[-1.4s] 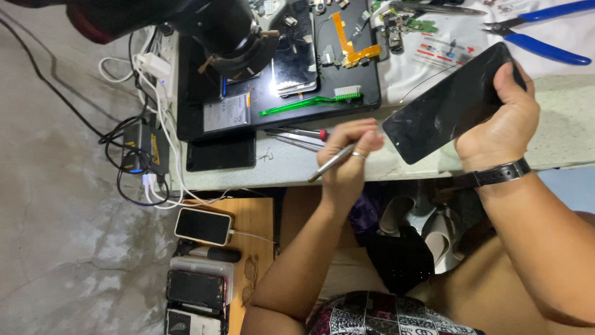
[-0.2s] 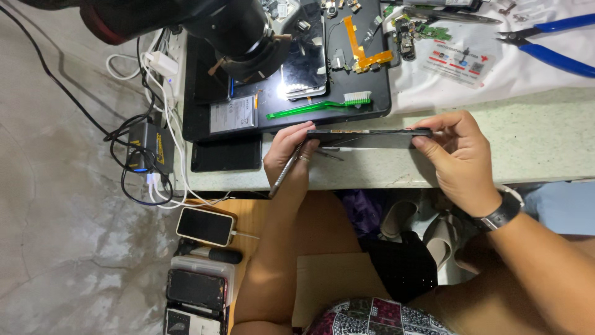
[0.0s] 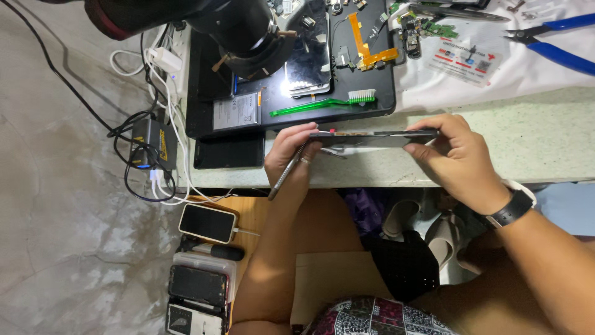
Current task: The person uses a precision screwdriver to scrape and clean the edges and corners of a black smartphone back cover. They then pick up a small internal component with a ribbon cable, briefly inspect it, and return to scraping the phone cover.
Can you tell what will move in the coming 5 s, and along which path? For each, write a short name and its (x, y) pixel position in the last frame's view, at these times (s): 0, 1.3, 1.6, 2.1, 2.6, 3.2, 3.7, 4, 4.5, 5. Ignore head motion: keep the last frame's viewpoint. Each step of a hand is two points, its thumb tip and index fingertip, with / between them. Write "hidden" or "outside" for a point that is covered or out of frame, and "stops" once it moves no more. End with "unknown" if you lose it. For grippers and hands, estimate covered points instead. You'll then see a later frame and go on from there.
black smartphone screen assembly with ribbon cable: (372, 138) (376, 126) (368, 139) (371, 133) (370, 131) (366, 128) (371, 131) (361, 98) (418, 106) (452, 82)
silver precision scraping tool: (287, 169) (290, 158) (277, 197) (272, 165) (294, 157) (375, 160) (334, 188) (324, 179) (337, 137) (340, 150)
left hand: (320, 143)/(315, 130) (297, 158)/(302, 148) (297, 177)/(290, 167) (299, 147)/(292, 139) (321, 143)/(317, 135) (406, 142)/(401, 135) (358, 167)/(347, 167) (364, 166)/(334, 156) (362, 131)/(354, 115) (362, 135)/(365, 123)
right hand: (412, 151)/(416, 134) (410, 129)/(411, 115) (403, 136)/(399, 123) (401, 131)/(400, 109) (400, 130)/(398, 106) (409, 144)/(398, 101) (421, 124)/(412, 107) (401, 147)/(402, 115) (412, 127)/(402, 118) (436, 92)/(428, 89)

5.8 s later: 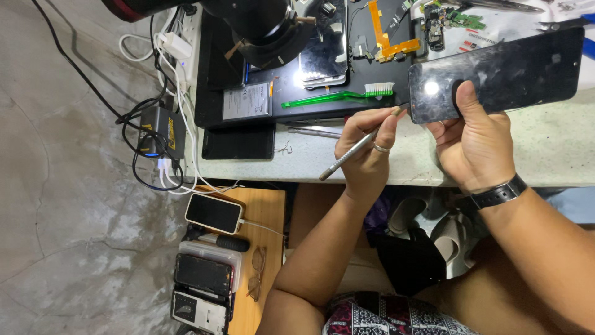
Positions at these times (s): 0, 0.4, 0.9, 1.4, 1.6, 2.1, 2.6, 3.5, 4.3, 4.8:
black smartphone screen assembly with ribbon cable: (496, 76) (498, 78) (503, 87) (506, 84) (508, 83) (508, 84) (500, 91) stops
silver precision scraping tool: (362, 143) (367, 143) (376, 147) (366, 140) (361, 135) (368, 142) (365, 138) (369, 151) (379, 154) (372, 151)
left hand: (393, 122)/(391, 117) (397, 119)/(393, 113) (403, 115)/(397, 116) (396, 116)/(393, 113) (392, 116)/(391, 112) (399, 120)/(397, 120) (397, 117)/(394, 114) (399, 124)/(393, 119) (407, 121)/(399, 120) (402, 124)/(396, 119)
right hand: (469, 83)/(452, 86) (464, 86)/(450, 87) (460, 91)/(462, 81) (465, 88)/(460, 85) (465, 87)/(457, 85) (468, 88)/(464, 80) (470, 91)/(460, 86) stops

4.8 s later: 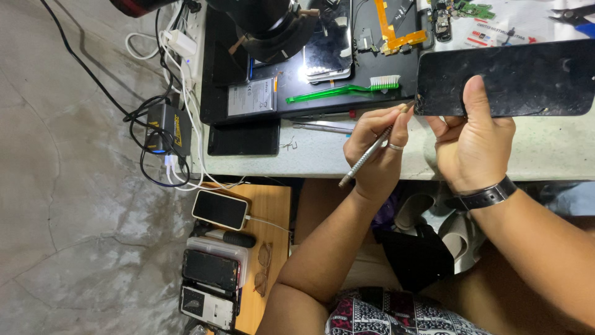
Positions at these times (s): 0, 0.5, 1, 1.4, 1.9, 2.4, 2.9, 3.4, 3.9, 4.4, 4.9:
black smartphone screen assembly with ribbon cable: (507, 81) (504, 89) (503, 96) (494, 95) (482, 99) (492, 94) (473, 104) (473, 110) (453, 119) (445, 121) (444, 119)
silver precision scraping tool: (375, 147) (371, 140) (370, 142) (367, 140) (366, 137) (361, 126) (351, 128) (359, 134) (348, 146) (339, 144) (345, 112)
left hand: (406, 119)/(399, 114) (400, 116)/(394, 110) (398, 117)/(391, 112) (395, 118)/(389, 112) (392, 117)/(387, 115) (384, 114)/(383, 111) (369, 116)/(365, 113) (387, 123)/(383, 116) (381, 135)/(378, 129) (380, 128)/(374, 117) (385, 112)/(360, 93)
right hand: (479, 78)/(468, 79) (474, 87)/(461, 81) (466, 93)/(460, 87) (471, 91)/(451, 100) (465, 94)/(443, 96) (443, 120)/(445, 111) (491, 165)/(500, 148) (460, 132)/(493, 66) (439, 119)/(449, 99) (422, 118)/(430, 96) (423, 121)/(432, 100)

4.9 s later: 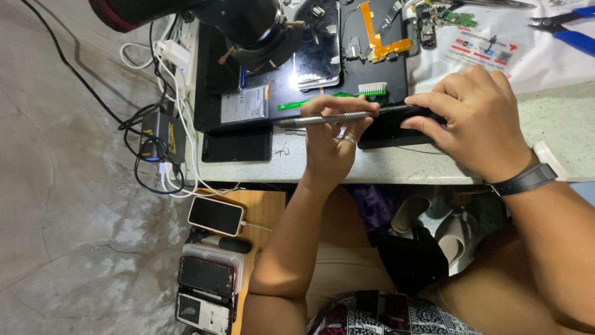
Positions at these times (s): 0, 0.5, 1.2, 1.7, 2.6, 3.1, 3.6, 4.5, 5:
black smartphone screen assembly with ribbon cable: (426, 124) (426, 124) (425, 115) (427, 115) (422, 117) (421, 116) (422, 118) (421, 116) (422, 111)
silver precision scraping tool: (330, 119) (342, 131) (345, 156) (347, 159) (345, 166) (346, 166) (353, 162) (333, 168) (312, 150)
left hand: (368, 118)/(343, 101) (373, 122)/(351, 120) (378, 137)/(371, 136) (383, 138)/(374, 139) (378, 140)/(375, 140) (380, 140)/(380, 139) (385, 138)/(385, 138) (368, 141)/(358, 133) (343, 128)/(336, 118)
right hand: (407, 126)/(414, 106) (409, 129)/(417, 109) (414, 117)/(410, 109) (418, 115)/(413, 110) (414, 127)/(417, 113) (417, 122)/(418, 113) (417, 122)/(418, 115) (413, 121)/(415, 111) (413, 107)/(414, 94)

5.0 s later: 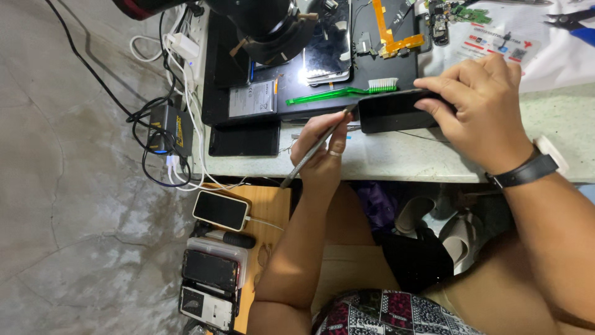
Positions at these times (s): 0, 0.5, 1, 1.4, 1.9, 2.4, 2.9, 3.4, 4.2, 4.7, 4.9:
black smartphone screen assembly with ribbon cable: (430, 108) (425, 104) (427, 132) (425, 136) (432, 135) (432, 135) (432, 135) (431, 139) (416, 139) (416, 131) (417, 130)
silver precision scraping tool: (317, 146) (319, 119) (307, 119) (313, 119) (325, 131) (349, 134) (347, 132) (348, 150) (306, 140) (311, 173) (296, 170)
left hand: (349, 124)/(341, 113) (350, 111)/(328, 105) (339, 115)/(324, 106) (352, 119)/(343, 109) (362, 138)/(356, 126) (377, 139)/(372, 125) (373, 137)/(369, 125) (389, 145)/(381, 133) (344, 122)/(345, 114) (321, 146)/(341, 130) (315, 155)/(317, 137)
right hand: (420, 104)/(422, 91) (414, 99)/(418, 84) (456, 146)/(439, 140) (442, 165)/(429, 153) (460, 138)/(468, 116) (454, 129)/(471, 129) (456, 123)/(460, 112) (393, 141)/(391, 118) (395, 169)/(378, 129) (389, 152)/(389, 111) (391, 156)/(391, 111)

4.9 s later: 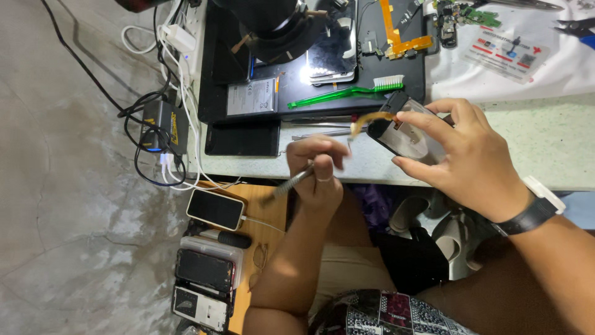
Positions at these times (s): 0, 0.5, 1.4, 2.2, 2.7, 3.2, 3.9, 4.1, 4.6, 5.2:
black smartphone screen assembly with ribbon cable: (428, 138) (430, 135) (436, 138) (433, 137) (432, 138) (456, 131) (460, 157) (465, 168) (468, 174) (466, 173)
silver precision scraping tool: (302, 176) (350, 181) (383, 176) (387, 177) (383, 177) (335, 175) (346, 119) (355, 116) (365, 123) (368, 127)
left hand: (323, 162)/(325, 142) (371, 182)/(388, 148) (401, 153)/(400, 145) (397, 154)/(399, 143) (399, 153)/(399, 146) (371, 151)/(360, 142) (385, 116)/(352, 96) (392, 117)/(361, 101) (399, 126)/(371, 107) (403, 127)/(376, 115)
right hand: (399, 164)/(402, 118) (401, 159)/(404, 117) (403, 162)/(406, 121) (396, 161)/(405, 121) (396, 160)/(403, 121) (467, 121)/(443, 107) (484, 117)/(422, 123) (492, 118)/(427, 133) (486, 129)/(431, 139) (483, 129)/(431, 137)

